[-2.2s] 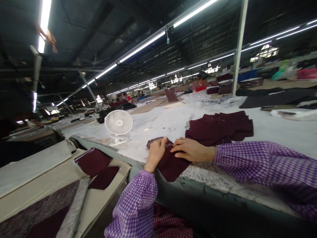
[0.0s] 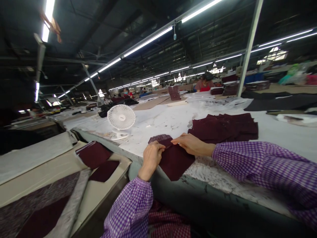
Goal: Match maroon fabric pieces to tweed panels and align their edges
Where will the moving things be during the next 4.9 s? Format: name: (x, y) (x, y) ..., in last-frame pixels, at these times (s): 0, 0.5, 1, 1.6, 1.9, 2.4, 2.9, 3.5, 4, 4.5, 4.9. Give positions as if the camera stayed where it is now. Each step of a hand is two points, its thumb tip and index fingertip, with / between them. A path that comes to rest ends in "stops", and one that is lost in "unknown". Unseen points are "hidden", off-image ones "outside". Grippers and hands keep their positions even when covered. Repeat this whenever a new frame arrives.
maroon fabric piece: (176, 162) (175, 163) (173, 164) (173, 165) (171, 165) (173, 164) (172, 161) (174, 162) (202, 129) (207, 136) (207, 136)
maroon fabric piece: hidden (157, 147) (157, 147) (157, 147) (157, 147) (157, 147) (157, 147) (157, 147) (157, 147) (170, 146) (166, 148)
left hand: (163, 148)/(167, 148) (164, 150)/(167, 151) (156, 155)/(159, 155) (153, 156)/(155, 157) (146, 156)/(150, 158) (156, 162)/(158, 153) (155, 162)/(158, 154) (155, 162)/(158, 154) (157, 163)/(158, 153) (171, 153)/(172, 155) (163, 149)/(164, 154)
right hand: (180, 144)/(171, 143) (180, 146)/(169, 150) (178, 147)/(163, 150) (176, 148)/(160, 153) (175, 148)/(157, 155) (170, 153)/(160, 149) (174, 148)/(170, 146) (171, 149)/(168, 146) (199, 119)/(194, 117) (194, 123)/(189, 123) (176, 131)/(174, 134)

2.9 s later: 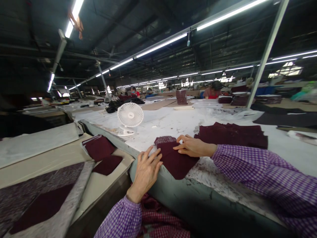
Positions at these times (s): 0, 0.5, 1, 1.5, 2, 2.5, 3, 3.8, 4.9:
maroon fabric piece: (179, 163) (180, 164) (211, 135) (216, 143) (216, 143) hidden hidden hidden hidden
maroon fabric piece: (166, 145) (166, 145) (166, 145) (179, 148) (176, 149) (174, 150) (170, 150) (125, 135) (181, 167)
left hand: (160, 162)/(164, 155) (160, 162)/(164, 155) (162, 163)/(164, 153) (177, 156)/(177, 157) (169, 150)/(170, 155) (168, 149)/(168, 154) (166, 144)/(166, 149) (123, 134)/(127, 137) (174, 139)/(174, 146)
right hand: (180, 150)/(175, 149) (176, 151)/(173, 148) (207, 125)/(202, 123) (202, 129)/(196, 128) (185, 134)/(182, 137) (178, 145)/(181, 147) (176, 152)/(171, 152) (175, 150)/(172, 149) (176, 158)/(171, 154)

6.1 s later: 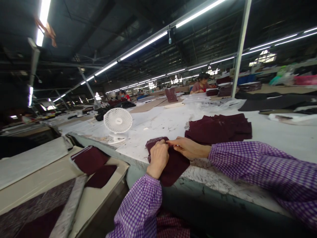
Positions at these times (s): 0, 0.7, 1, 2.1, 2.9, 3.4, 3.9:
maroon fabric piece: (173, 166) (171, 168) (170, 168) (169, 170) (170, 167) (172, 158) (212, 130)
left hand: (167, 147)/(169, 149) (157, 155)/(161, 155) (156, 156)/(160, 157) (148, 161)/(151, 163) (146, 172)/(150, 161) (150, 164)/(152, 161) (158, 158)/(158, 158)
right hand: (175, 147)/(168, 147) (178, 149)/(167, 150) (176, 150)/(164, 153) (171, 150)/(155, 157) (168, 157)/(163, 147) (171, 138)/(172, 139) unknown

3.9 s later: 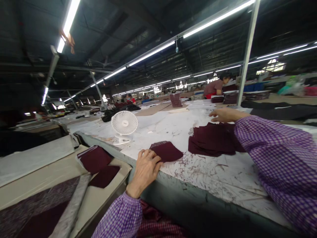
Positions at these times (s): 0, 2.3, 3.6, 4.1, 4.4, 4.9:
maroon fabric piece: (167, 152) hidden (174, 169) stops

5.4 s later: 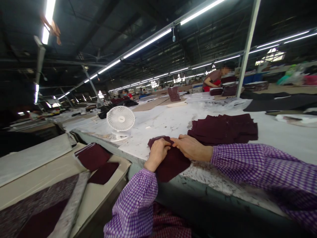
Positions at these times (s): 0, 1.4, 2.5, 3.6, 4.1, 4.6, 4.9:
maroon fabric piece: (172, 163) (171, 165) (171, 166) (172, 165) (171, 163) (160, 147) (159, 150)
left hand: (169, 147)/(172, 146) (153, 155)/(156, 154) (146, 155)/(150, 154) (153, 159)/(155, 154) (153, 159)/(155, 155) (141, 152)/(146, 152) (138, 149)/(142, 154)
right hand: (182, 147)/(171, 142) (173, 148)/(160, 152) (168, 149)/(154, 154) (172, 153)/(164, 151) (160, 153)/(163, 154) (158, 140)/(159, 141) (156, 144)/(158, 143)

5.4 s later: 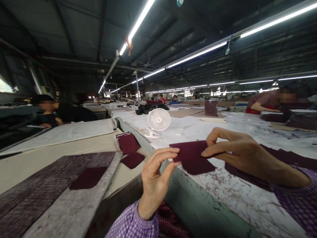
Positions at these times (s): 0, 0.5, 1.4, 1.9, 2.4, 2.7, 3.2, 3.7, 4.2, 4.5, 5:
maroon fabric piece: (192, 152) (192, 160) (205, 194) (193, 182) (210, 197) (203, 194) (195, 187) (193, 190) (208, 193) (205, 191) (203, 193)
left hand: (176, 162)/(177, 157) (173, 164)/(175, 159) (187, 163)/(186, 165) (188, 172)/(191, 179) (188, 168)/(185, 174) (192, 167)/(189, 172) (187, 173)/(191, 178) (188, 173)/(190, 182) (195, 172)/(192, 177) (193, 168)/(189, 174) (190, 170)/(189, 177)
right hand: (208, 153)/(202, 158) (209, 153)/(201, 158) (195, 162)/(191, 166) (197, 166)/(196, 171) (202, 159)/(202, 166) (195, 168)/(195, 174) (197, 167)/(196, 174) (197, 169)/(198, 176) (197, 162)/(196, 168) (196, 162)/(197, 167) (196, 165)/(198, 170)

